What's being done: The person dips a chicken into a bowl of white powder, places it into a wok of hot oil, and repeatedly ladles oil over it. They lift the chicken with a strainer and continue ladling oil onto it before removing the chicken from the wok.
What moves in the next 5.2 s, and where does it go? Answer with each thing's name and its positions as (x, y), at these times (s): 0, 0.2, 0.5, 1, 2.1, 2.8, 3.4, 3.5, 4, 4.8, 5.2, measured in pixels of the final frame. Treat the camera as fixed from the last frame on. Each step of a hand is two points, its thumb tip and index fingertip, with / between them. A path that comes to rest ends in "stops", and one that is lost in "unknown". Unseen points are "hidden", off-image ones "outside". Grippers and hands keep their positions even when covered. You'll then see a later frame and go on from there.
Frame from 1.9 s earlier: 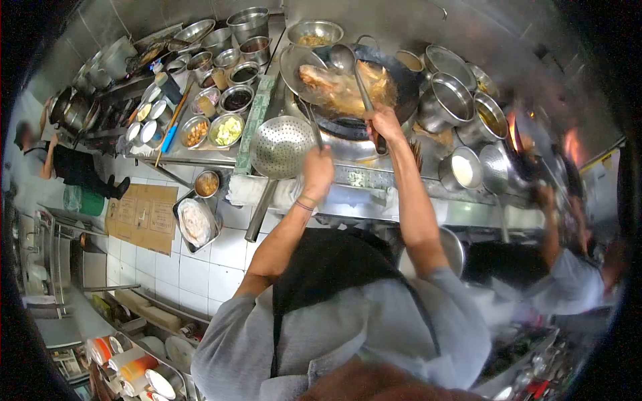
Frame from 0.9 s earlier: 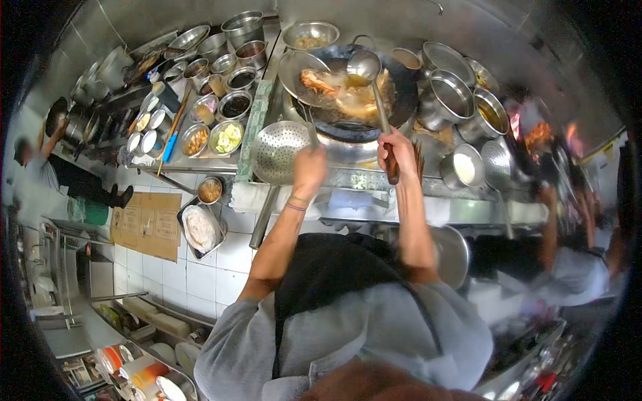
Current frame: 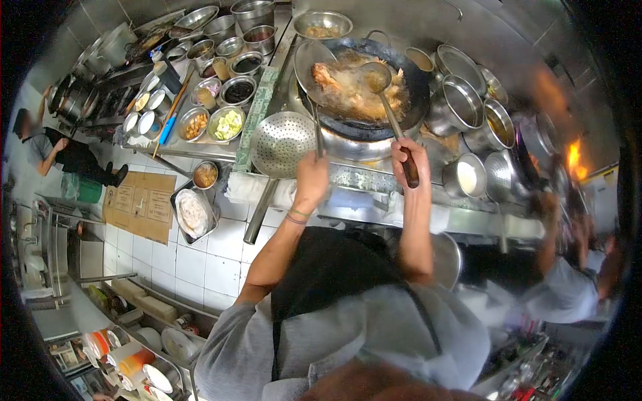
steel ladle with wooden handle: (374, 78) (386, 69) (366, 60) (334, 30) (382, 42) (362, 45) (337, 38) (331, 41) (403, 23) (370, 87) (382, 90)
wire mesh strainer: (318, 70) (318, 70) (320, 73) (301, 67) (313, 62) (354, 59) (356, 40) (355, 39) (348, 34) (331, 63) (326, 72)
golden brown fried chicken piece: (332, 79) (330, 79) (335, 78) (308, 67) (332, 61) (370, 62) (365, 56) (359, 57) (342, 40) (331, 66) (327, 76)
left hand: (322, 158)/(326, 160) (322, 156)/(324, 161) (322, 147)/(321, 155) (300, 162)/(306, 161) (293, 146)/(303, 153) (351, 136)/(356, 140) (352, 108)/(359, 114) (346, 109)/(353, 115) (322, 112)/(330, 119) (314, 136)/(318, 139) (317, 150)/(320, 151)
right hand: (402, 139)/(401, 137) (408, 141)/(407, 141) (407, 136)/(405, 140) (351, 149)/(364, 128) (395, 167)/(407, 150) (414, 130)/(417, 110) (395, 162)/(403, 137) (390, 166)/(400, 142) (410, 155)/(420, 141) (399, 189)/(398, 177) (404, 173)/(402, 174)

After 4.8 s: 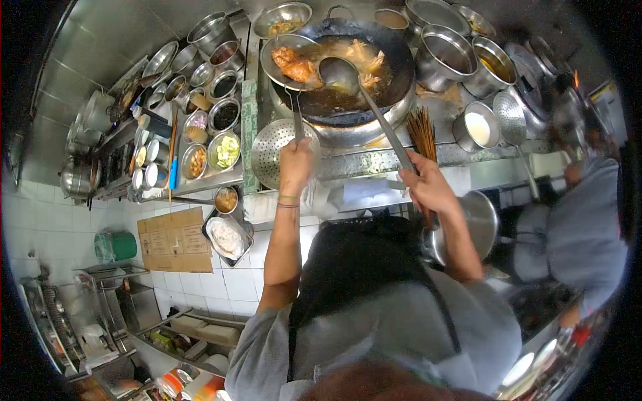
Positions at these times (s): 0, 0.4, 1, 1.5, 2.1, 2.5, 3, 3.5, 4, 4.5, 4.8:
steel ladle with wooden handle: (339, 75) (352, 76) (321, 63) (350, 74) (335, 65) (317, 51) (353, 72) (386, 74) (376, 54) (376, 61) (377, 78)
wire mesh strainer: (294, 62) (291, 75) (302, 81) (299, 78) (304, 81) (315, 83) (308, 75) (313, 51) (342, 61) (313, 71) (315, 73)
golden brown fried chicken piece: (296, 65) (294, 78) (304, 85) (303, 82) (305, 82) (316, 85) (312, 77) (313, 55) (343, 65) (315, 74) (316, 76)
left hand: (305, 141)/(310, 143) (311, 156)/(315, 156) (315, 162)/(319, 159) (313, 156)/(317, 156) (308, 156)/(312, 153) (314, 147)/(313, 154) (310, 153)/(312, 156) (315, 131)/(314, 135) (329, 122)/(329, 126) (318, 149)/(319, 151) (317, 150)/(320, 147)
right hand: (403, 174)/(400, 160) (404, 156)/(402, 157) (372, 133)/(370, 136) (389, 148)/(387, 142) (382, 110)/(386, 121) (357, 94)/(348, 87) (407, 161)/(401, 144) (430, 132)/(434, 143) (408, 96)/(409, 104) (424, 154)/(421, 129) (438, 174)/(434, 151)

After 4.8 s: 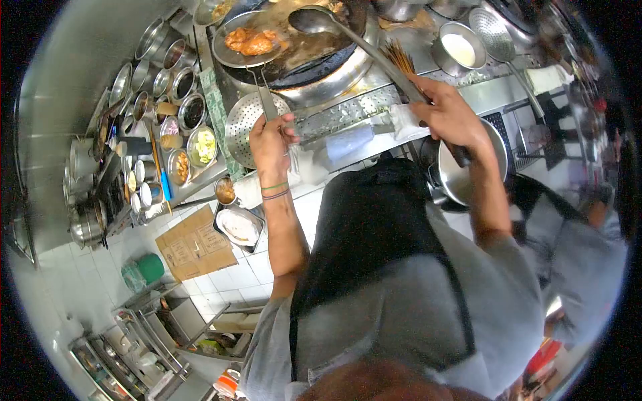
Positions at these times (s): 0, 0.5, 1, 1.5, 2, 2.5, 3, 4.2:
steel ladle with wooden handle: (312, 20) (319, 29) (287, 8) outside (368, 31) (339, 10) outside (316, 27)
wire mesh strainer: (250, 40) (246, 44) (259, 29) (281, 34) (248, 31) (257, 30) (260, 26) (219, 37)
golden brown fried chicken piece: (252, 42) (248, 46) (261, 32) (282, 34) (249, 32) (256, 32) (262, 26) (221, 39)
left hand: (278, 117)/(281, 113) (277, 120)/(286, 122) (271, 101)/(279, 105) (265, 115)/(274, 115) (242, 118)/(250, 112) (240, 113)/(247, 105) (250, 104)/(262, 107) (249, 121)/(253, 123)
right hand: (418, 107)/(407, 82) (395, 64)/(402, 74) (368, 37)/(384, 49) (353, 46)/(345, 38) (418, 120)/(408, 103) (395, 66)/(396, 75) (389, 25)/(396, 37) (392, 80)/(395, 89)

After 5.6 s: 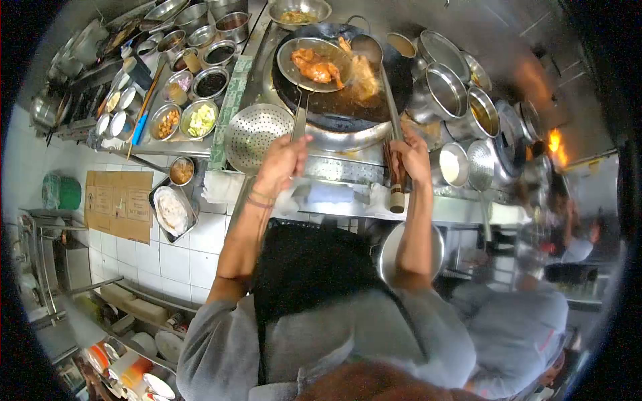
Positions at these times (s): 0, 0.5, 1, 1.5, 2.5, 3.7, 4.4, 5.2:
steel ladle with wooden handle: (365, 52) (364, 69) (381, 79) (378, 55) (382, 83) (379, 78) (382, 55) (428, 40)
wire mesh strainer: (314, 64) (312, 39) (324, 53) (316, 61) (300, 43) (312, 47) (332, 66) (325, 69)
golden brown fried chicken piece: (317, 67) (312, 42) (326, 57) (319, 64) (301, 48) (313, 52) (331, 66) (324, 71)
left hand: (304, 138)/(309, 140) (306, 134)/(313, 134) (319, 136)/(323, 138) (309, 139)/(313, 144) (302, 149)/(307, 153) (291, 143)/(296, 147) (292, 130)/(300, 129) (285, 151)/(292, 152)
right hand: (394, 144)/(393, 124) (387, 173)/(389, 152) (414, 150)/(412, 154) (427, 139)/(426, 144) (411, 178)/(407, 164) (405, 193)/(409, 168) (423, 143)/(420, 139) (410, 149)/(422, 120)

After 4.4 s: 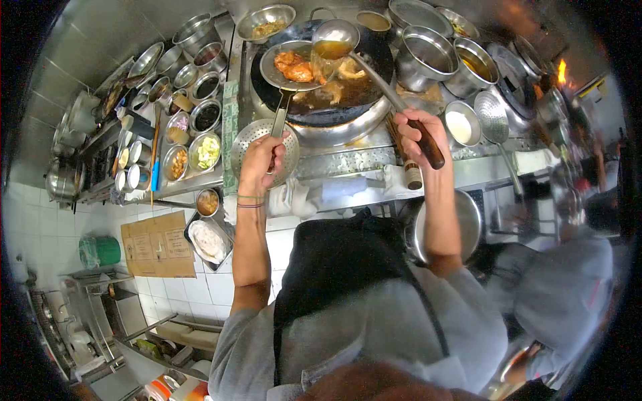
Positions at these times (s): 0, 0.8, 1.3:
steel ladle with wooden handle: (335, 39) (370, 6) (282, 16)
wire mesh strainer: (297, 66) (292, 71) (257, 68)
golden brown fried chicken piece: (296, 67) (292, 74) (258, 69)
left hand: (280, 138)/(288, 135) (279, 160)/(288, 159) (271, 165)/(282, 163)
right hand: (408, 111)/(405, 108) (393, 121)/(398, 87) (365, 122)/(366, 102)

